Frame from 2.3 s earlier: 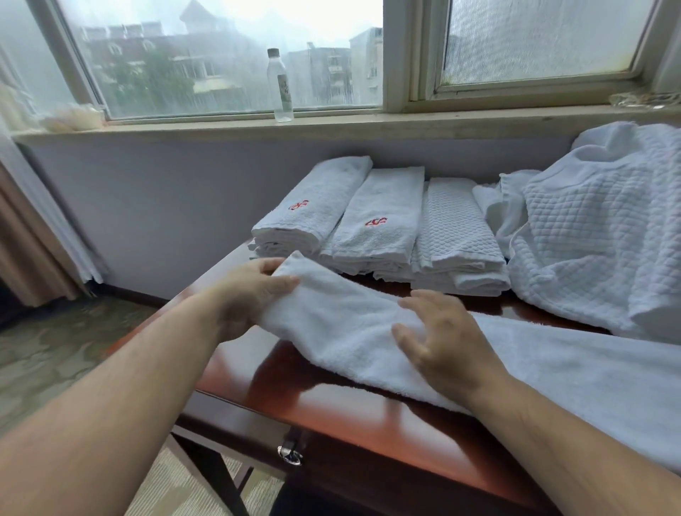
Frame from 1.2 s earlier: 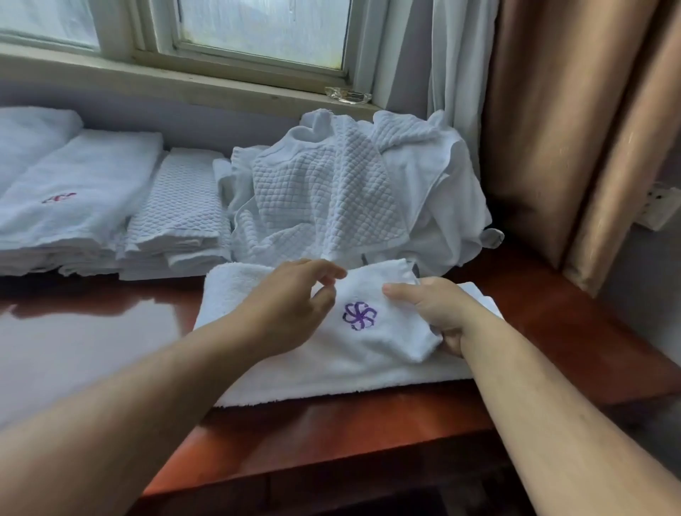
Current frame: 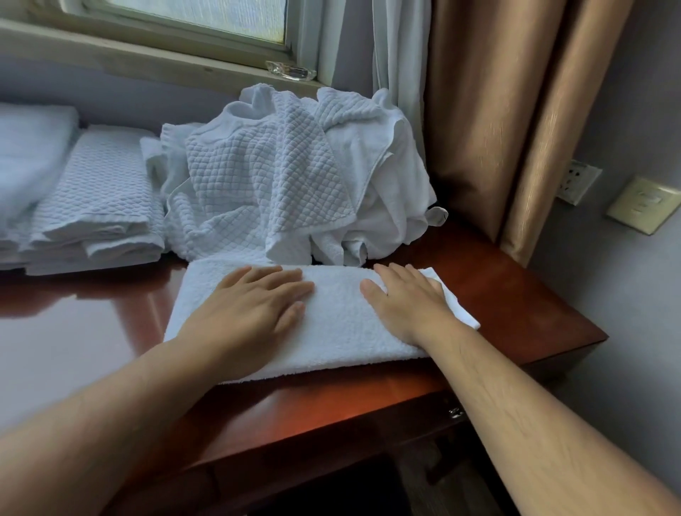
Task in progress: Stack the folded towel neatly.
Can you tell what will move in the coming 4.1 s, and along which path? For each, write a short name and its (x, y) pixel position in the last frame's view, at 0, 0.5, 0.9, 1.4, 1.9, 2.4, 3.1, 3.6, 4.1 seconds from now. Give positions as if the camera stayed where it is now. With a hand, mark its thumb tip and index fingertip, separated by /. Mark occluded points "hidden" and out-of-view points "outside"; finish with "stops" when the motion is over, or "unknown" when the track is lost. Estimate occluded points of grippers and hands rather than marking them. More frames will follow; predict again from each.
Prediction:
white towel with purple flower: (325, 319) (209, 346) (84, 365) (53, 302) (82, 200) (115, 166) (112, 163) (91, 155) (91, 155)
left hand: (303, 298)/(316, 275) (125, 310)/(83, 292) outside outside (30, 219)/(64, 210) (58, 160)/(63, 168) (56, 162)/(45, 159) (63, 190)/(61, 166) (56, 219)/(56, 187)
right hand: (365, 279)/(378, 261) (222, 319)/(263, 277) (48, 330)/(57, 304) (51, 215)/(54, 210) (94, 108)/(106, 111) (127, 112)/(130, 135) (145, 140)/(136, 150) (134, 190)/(135, 171) (206, 202)/(196, 203)

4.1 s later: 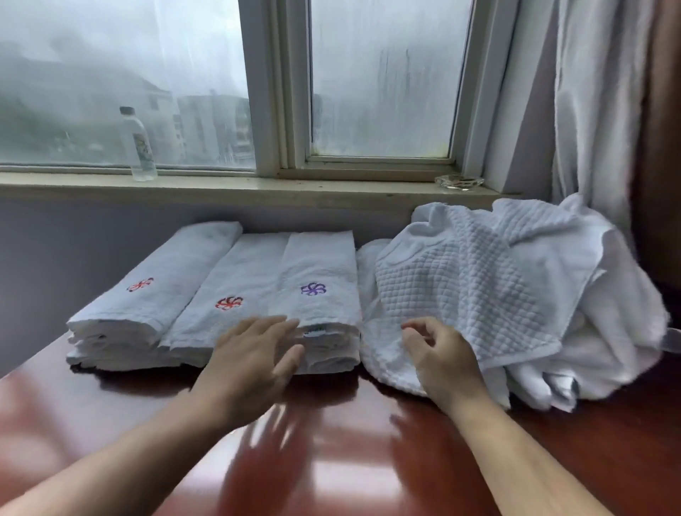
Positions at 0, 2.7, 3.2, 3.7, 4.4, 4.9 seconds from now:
white waffle-textured towel: (463, 287) (423, 416) (421, 410) (390, 406) (446, 489) (422, 500)
left hand: (300, 341)/(297, 312) (406, 350)/(416, 341) (395, 336)/(403, 336) (347, 318)/(360, 323) (493, 439)/(462, 362) (390, 445)/(414, 386)

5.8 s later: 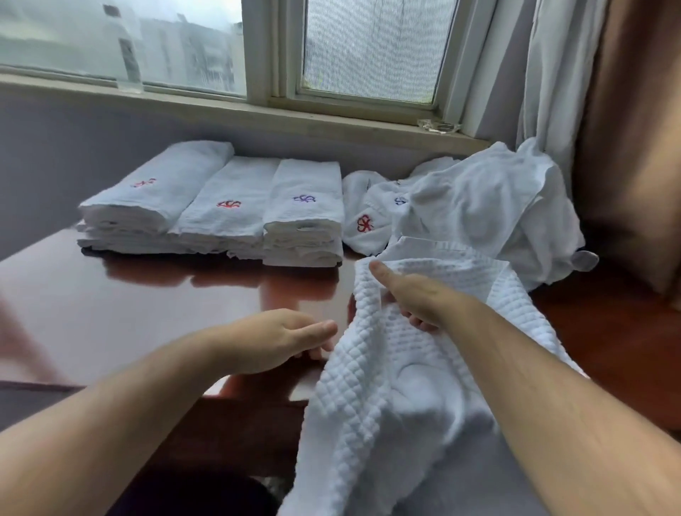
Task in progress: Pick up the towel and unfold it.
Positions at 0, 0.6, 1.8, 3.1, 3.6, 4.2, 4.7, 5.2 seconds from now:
white waffle-textured towel: (426, 394) (392, 407) (379, 381) (323, 387) (319, 377) (320, 381) (319, 384) (321, 396)
left hand: (337, 321)/(333, 356) (360, 278)/(364, 293) (350, 263)/(345, 261) (246, 254)/(251, 233) (258, 305)/(253, 280) (256, 335)/(268, 291) (281, 294)/(268, 290) (298, 305)/(292, 289)
right hand: (373, 253)/(381, 298) (406, 283)/(408, 347) (470, 243)/(464, 256) (384, 263)/(392, 274) (373, 265)/(384, 272) (380, 246)/(383, 268) (373, 307)/(371, 319) (422, 299)/(443, 306)

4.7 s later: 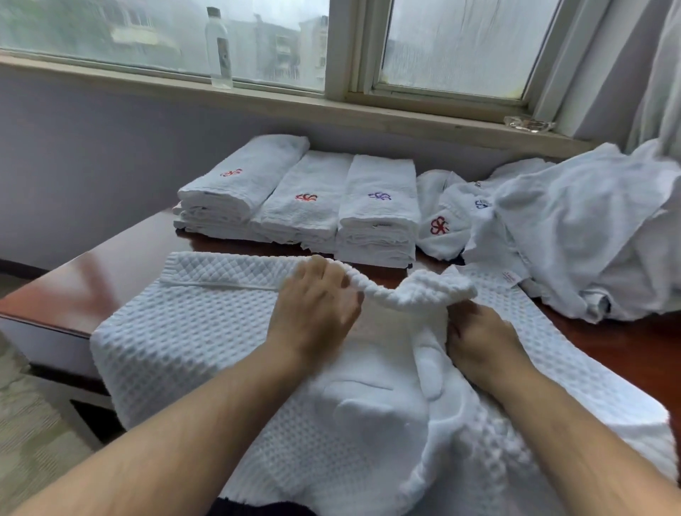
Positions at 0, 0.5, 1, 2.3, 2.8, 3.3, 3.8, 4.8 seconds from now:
white waffle-textured towel: (388, 388) (386, 400) (377, 390) (349, 374) (340, 373) (332, 385) (326, 383) (321, 401)
left hand: (357, 292)/(343, 286) (370, 304)/(362, 288) (380, 310)/(377, 289) (221, 243)/(236, 242) (223, 264)/(228, 250) (177, 267)/(190, 273) (147, 265)/(166, 267) (112, 292)/(139, 294)
right hand: (450, 316)/(446, 329) (506, 314)/(527, 324) (489, 309)/(493, 294) (320, 289)/(319, 267) (294, 301)/(308, 303) (272, 311)/(265, 287) (284, 310)/(278, 257) (261, 346)/(255, 323)

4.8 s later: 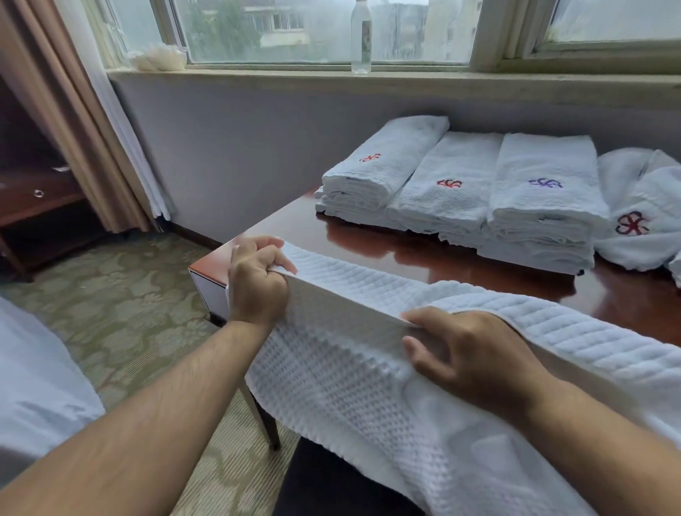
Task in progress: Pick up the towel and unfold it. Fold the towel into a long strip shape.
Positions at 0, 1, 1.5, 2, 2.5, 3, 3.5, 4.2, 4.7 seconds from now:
white waffle-textured towel: (468, 415) (471, 421) (491, 414) (492, 381) (513, 400) (509, 394) (504, 396) (503, 389) (496, 390)
left hand: (274, 266)/(296, 271) (358, 269)/(374, 262) (407, 294)/(402, 262) (446, 277)/(439, 273) (558, 337)/(542, 284) outside/(657, 349) outside outside outside
right hand: (409, 341)/(400, 315) (422, 348)/(393, 335) (565, 414)/(515, 352) (553, 329)/(522, 305) outside outside outside outside outside

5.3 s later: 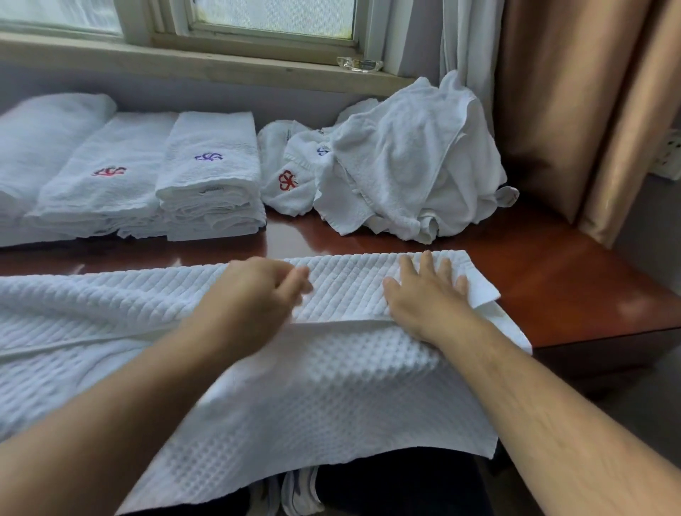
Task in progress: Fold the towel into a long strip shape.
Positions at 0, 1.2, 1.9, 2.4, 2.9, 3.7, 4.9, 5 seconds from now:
white waffle-textured towel: (191, 367) (230, 369) (209, 378) (209, 377) (207, 358) (200, 344) (199, 345) (214, 344)
left hand: (304, 259)/(305, 286) (41, 344)/(19, 288) outside outside (42, 309)/(28, 272) (57, 314)/(73, 296) (70, 292)/(61, 304) (137, 305)/(135, 288)
right hand: (390, 274)/(407, 251) (157, 302)/(172, 276) (104, 355)/(113, 291) (85, 345)/(113, 304) (153, 297)/(178, 252) (152, 312)/(166, 297) (191, 316)/(178, 291) (215, 315)/(203, 274)

